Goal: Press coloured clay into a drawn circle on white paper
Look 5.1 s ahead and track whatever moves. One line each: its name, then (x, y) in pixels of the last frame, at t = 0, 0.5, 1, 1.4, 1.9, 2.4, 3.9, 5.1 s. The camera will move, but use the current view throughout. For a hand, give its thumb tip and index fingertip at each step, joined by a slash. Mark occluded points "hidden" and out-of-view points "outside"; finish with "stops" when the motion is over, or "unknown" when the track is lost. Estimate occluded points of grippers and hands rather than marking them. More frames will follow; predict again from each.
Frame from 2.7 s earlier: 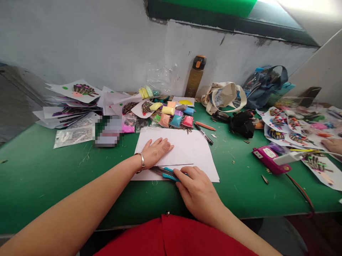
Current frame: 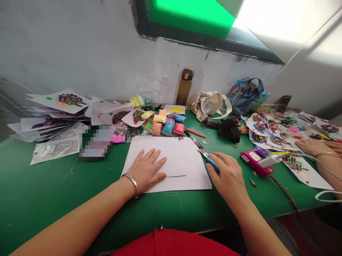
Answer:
blue utility knife: (212, 164) (219, 167) stops
white paper piece: (165, 159) (165, 159) (167, 163) (169, 158) (161, 152) (161, 164) (164, 163) (161, 161)
left hand: (165, 175)/(166, 160) (161, 174)/(164, 165) (163, 196)/(167, 160) (149, 164)/(161, 160) (153, 164)/(155, 158) (160, 176)/(164, 162) (160, 172)/(163, 152) (147, 148)/(146, 154)
right hand: (210, 164)/(209, 156) (171, 146)/(169, 144) (180, 140)/(178, 139) (184, 136)/(179, 134) (177, 145)/(174, 146) (176, 157)/(180, 163) (173, 153)/(173, 151) (175, 147)/(175, 152)

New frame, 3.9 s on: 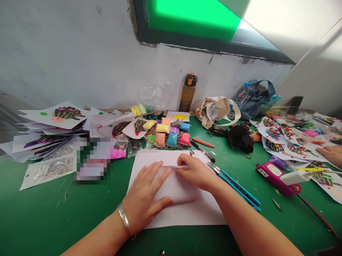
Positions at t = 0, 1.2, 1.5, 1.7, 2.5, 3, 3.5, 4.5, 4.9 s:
blue utility knife: (235, 187) (235, 187) (235, 187) (235, 187) (235, 187) (235, 187) (228, 179) (216, 204) (210, 207)
left hand: (167, 197)/(170, 171) (151, 168)/(151, 174) (150, 168)/(150, 172) (149, 168)/(149, 173) (179, 191)/(181, 170) stops
right hand: (181, 170)/(181, 169) (183, 164)/(183, 170) (183, 165)/(184, 171) (183, 164)/(183, 171) (180, 164)/(181, 171) (189, 157)/(187, 162) (231, 185)/(230, 175) (223, 209)/(211, 196) (219, 213)/(207, 199)

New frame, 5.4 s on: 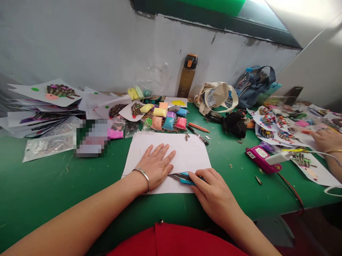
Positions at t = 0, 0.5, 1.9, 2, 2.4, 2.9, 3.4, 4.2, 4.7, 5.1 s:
blue utility knife: (187, 178) (180, 181) (165, 182) (159, 180) (167, 194) (222, 160) (227, 163) stops
black pen: (198, 134) (198, 134) (198, 134) (198, 134) (198, 134) (198, 134) (198, 134) (191, 128) (185, 132) (192, 137)
left hand: (173, 165)/(175, 152) (176, 166)/(176, 153) (172, 158)/(176, 153) unknown
right hand: (198, 185)/(190, 175) (187, 186)/(180, 177) (172, 187)/(166, 179) (171, 186)/(164, 178) (178, 200)/(171, 189) (227, 166)/(225, 159) (183, 149)/(177, 148) (196, 131)/(191, 125) (185, 132)/(180, 124) (178, 129)/(182, 129)

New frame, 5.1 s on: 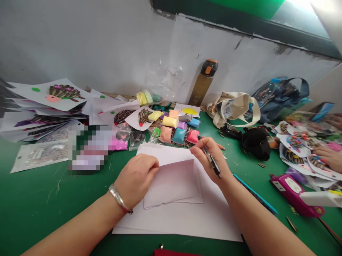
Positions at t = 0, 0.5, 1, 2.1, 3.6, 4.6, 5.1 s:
white paper piece: (172, 182) (174, 182) (176, 173) (172, 169) (175, 175) (176, 178) (176, 178)
black pen: (212, 161) (207, 165) (202, 164) (192, 169) (194, 166) (201, 160) (204, 158)
left hand: (156, 165)/(157, 171) (158, 163)/(156, 167) (156, 163)/(157, 166) (155, 163)/(152, 172) (162, 181)/(163, 171) (163, 186)/(165, 172) (164, 186)/(165, 171)
right hand: (194, 149)/(198, 149) (189, 157)/(190, 159) (191, 153)/(190, 155) (184, 162)/(178, 161) (188, 157)/(185, 155) (186, 158)/(184, 164) (189, 156)/(186, 162)

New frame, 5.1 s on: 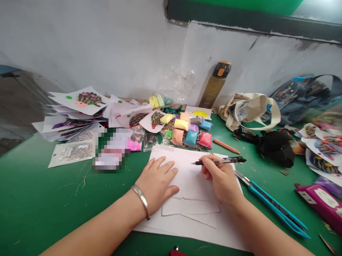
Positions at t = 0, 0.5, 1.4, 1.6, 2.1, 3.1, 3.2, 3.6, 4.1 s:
black pen: (219, 161) (220, 160) (221, 157) (221, 157) (216, 163) (207, 170) stops
right hand: (203, 159)/(200, 164) (204, 160)/(205, 162) (207, 154)/(208, 160) (207, 155)/(207, 161) (202, 163)/(202, 169) (192, 170)/(192, 173) stops

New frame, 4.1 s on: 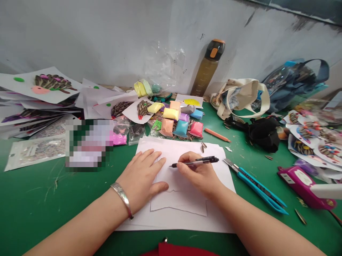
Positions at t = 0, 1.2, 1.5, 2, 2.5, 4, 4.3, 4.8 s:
black pen: (194, 162) (195, 160) (197, 158) (203, 158) (216, 161) (216, 175) (222, 172) (205, 170)
right hand: (179, 164)/(179, 166) (180, 160)/(180, 164) (184, 158)/(184, 162) (190, 157)/(190, 161) (202, 159)/(202, 165) (200, 172)/(196, 169) (209, 167)/(210, 176) (192, 169)/(189, 169)

